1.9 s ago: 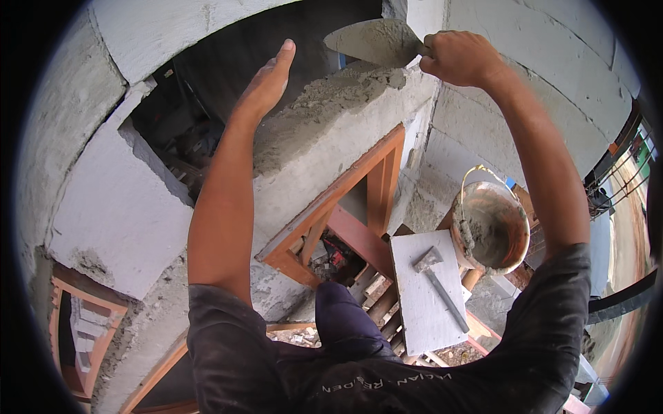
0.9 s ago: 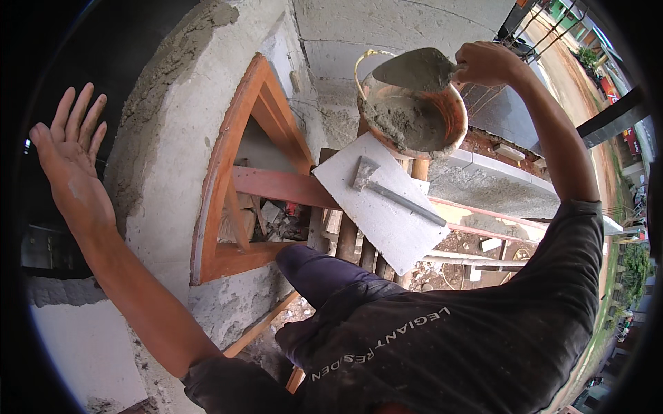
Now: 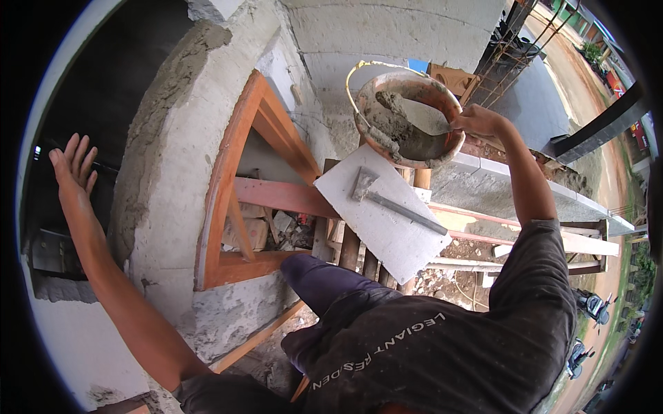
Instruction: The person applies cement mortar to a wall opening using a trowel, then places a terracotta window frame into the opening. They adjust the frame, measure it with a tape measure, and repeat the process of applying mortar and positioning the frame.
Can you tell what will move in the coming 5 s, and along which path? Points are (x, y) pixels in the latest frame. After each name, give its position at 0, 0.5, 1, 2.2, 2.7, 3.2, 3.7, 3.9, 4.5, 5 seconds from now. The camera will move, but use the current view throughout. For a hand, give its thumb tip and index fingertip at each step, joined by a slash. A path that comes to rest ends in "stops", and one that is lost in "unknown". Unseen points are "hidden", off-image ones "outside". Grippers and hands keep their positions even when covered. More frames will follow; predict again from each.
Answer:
steel trowel with wooden handle: (433, 120) (298, 54) (173, 93) (409, 130) (427, 121) (185, 69) (123, 145) (126, 200) (133, 136) (147, 132)
left hand: (58, 149)/(76, 133) (86, 122)/(120, 124) (75, 137)/(106, 134) (78, 255)/(97, 196) (104, 273)/(120, 218) (273, 304)/(280, 287) (258, 326)/(266, 309) (257, 330)/(265, 311) (256, 338)/(265, 319) (255, 336)/(265, 317)
right hand: (455, 126)/(463, 133) (341, 40)/(353, 47) (187, 63)/(214, 51) (430, 133)/(435, 128) (451, 129)/(460, 136) (215, 50)/(241, 40) (123, 121)/(149, 99) (118, 182)/(147, 153) (136, 111)/(166, 89) (153, 90)/(176, 66)

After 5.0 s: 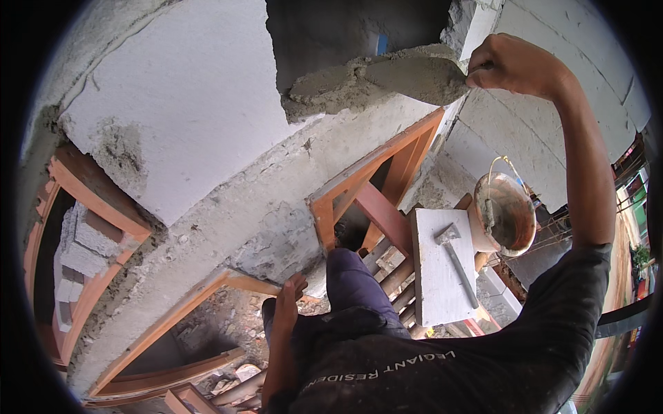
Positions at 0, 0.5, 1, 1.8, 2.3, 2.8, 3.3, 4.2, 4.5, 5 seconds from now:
steel trowel with wooden handle: (437, 80) (441, 71) (401, 79) (457, 51) (360, 56) (540, 115) (512, 221) (531, 133) (488, 78) (472, 58)
left hand: (284, 282)/(297, 275) (279, 288)/(293, 281) (278, 289)/(291, 282) (276, 291)/(288, 288) (283, 289)/(294, 286) (287, 282)/(297, 282) (305, 265)/(312, 267) (325, 264)/(328, 269) (314, 266)/(318, 270) (318, 270)/(324, 273)
right hand: (482, 78)/(488, 79) (479, 71)/(487, 76) (441, 70)/(453, 78) (477, 55)/(487, 60) (400, 63)/(401, 61) (547, 148)/(552, 148) (521, 230)/(523, 224) (549, 146)/(548, 150) (508, 85)/(509, 93) (491, 61)/(501, 66)

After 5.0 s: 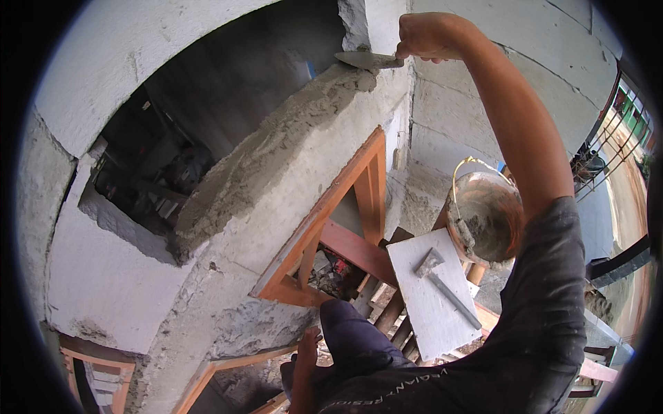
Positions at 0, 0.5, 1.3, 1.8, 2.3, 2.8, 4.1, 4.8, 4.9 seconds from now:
steel trowel with wooden handle: (381, 61) (408, 83) (511, 192) (484, 233) (511, 211) (268, 145) (243, 176) (432, 123) (497, 158)
left hand: (306, 330)/(317, 327) (299, 336)/(310, 333) (288, 343)/(298, 340) (276, 345)/(286, 343) (296, 337)/(307, 337) (290, 349)/(299, 344) (272, 357)/(284, 349) (257, 382)/(267, 374) (256, 383)/(266, 376)
right hand: (404, 54)/(423, 53) (424, 91)/(430, 104) (521, 216)/(528, 214) (496, 244)/(502, 245) (532, 230)/(532, 232) (328, 140)/(351, 129) (265, 167)/(299, 146) (479, 130)/(497, 136) (526, 170)/(536, 178)

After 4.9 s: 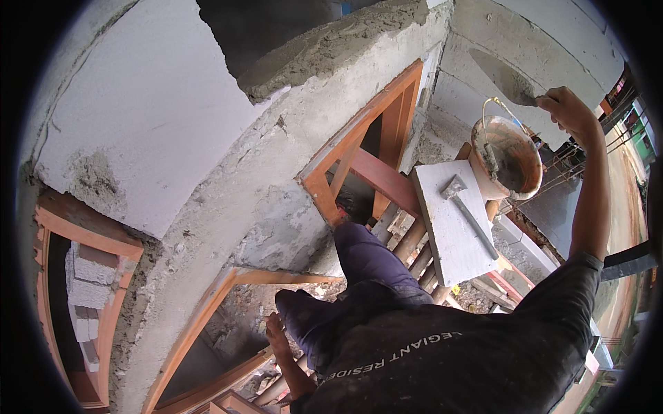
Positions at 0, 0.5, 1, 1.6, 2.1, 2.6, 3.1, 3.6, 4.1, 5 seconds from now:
steel trowel with wooden handle: (516, 86) (507, 155) (504, 162) (446, 29) (362, 27) (388, 17) (418, 10) (434, 6) (418, 2) outside
left hand: (266, 317)/(275, 312) (256, 317)/(265, 316) (261, 289)/(270, 289) (273, 295)/(285, 296) (270, 307)/(282, 304) (259, 321)/(275, 319) (261, 323)/(274, 320) (259, 322)/(272, 318) (260, 325)/(272, 322) (275, 330)/(281, 327)
right hand: (540, 97)/(547, 107) (515, 163)/(518, 159) (520, 172)/(522, 179) (486, 44)/(487, 49) (397, 10)/(412, 15) (415, 8)/(428, 13) (439, 7)/(452, 12) (452, 5)/(468, 12) outside/(451, 8) (438, 19)/(443, 18)

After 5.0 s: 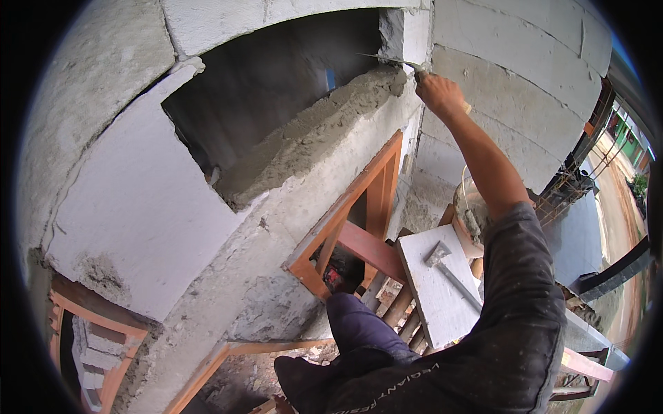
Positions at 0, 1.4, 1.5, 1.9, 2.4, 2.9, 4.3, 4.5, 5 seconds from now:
steel trowel with wooden handle: (406, 64) (503, 221) hidden hidden hidden hidden hidden hidden hidden
terracotta-coloured rectangular window frame: outside outside outside outside outside hidden (331, 149) (339, 107) (320, 106)
left hand: (268, 388)/(275, 386) (262, 400)/(263, 398) (268, 398)/(268, 397) outside outside outside (398, 153)/(371, 131) (442, 62)/(410, 61) (397, 44)/(375, 49)
right hand: (425, 88)/(429, 86) (506, 223)/(508, 215) (504, 210)/(506, 206) (396, 203)/(397, 200) (338, 275)/(349, 279) (315, 323)/(320, 321) (476, 107)/(475, 104) (479, 100)/(472, 99) (443, 84)/(437, 85)

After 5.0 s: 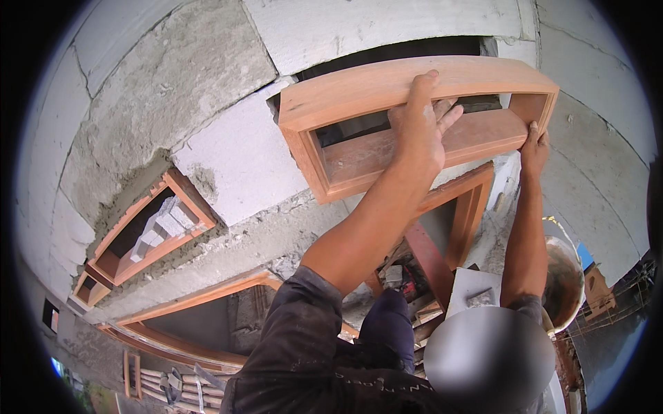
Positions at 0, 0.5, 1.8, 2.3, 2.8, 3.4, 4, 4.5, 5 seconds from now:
terracotta-coloured rectangular window frame: (420, 121) (414, 116) (392, 104) (384, 106) (384, 102) (385, 107) (388, 104) (383, 106) (377, 109)
left hand: (433, 75)/(431, 78) (419, 68)/(418, 70) (399, 63)/(395, 75) (309, 134)/(273, 116) (306, 122)/(272, 111) (305, 108)/(273, 90) (296, 108)/(271, 95) (301, 111)/(275, 93) (302, 113)/(278, 94)
right hand: (534, 124)/(532, 125) (525, 113)/(524, 114) (498, 89)/(504, 97) (499, 90)/(504, 95) (501, 89)/(508, 96) (501, 85)/(510, 93) (495, 87)/(504, 95) stops

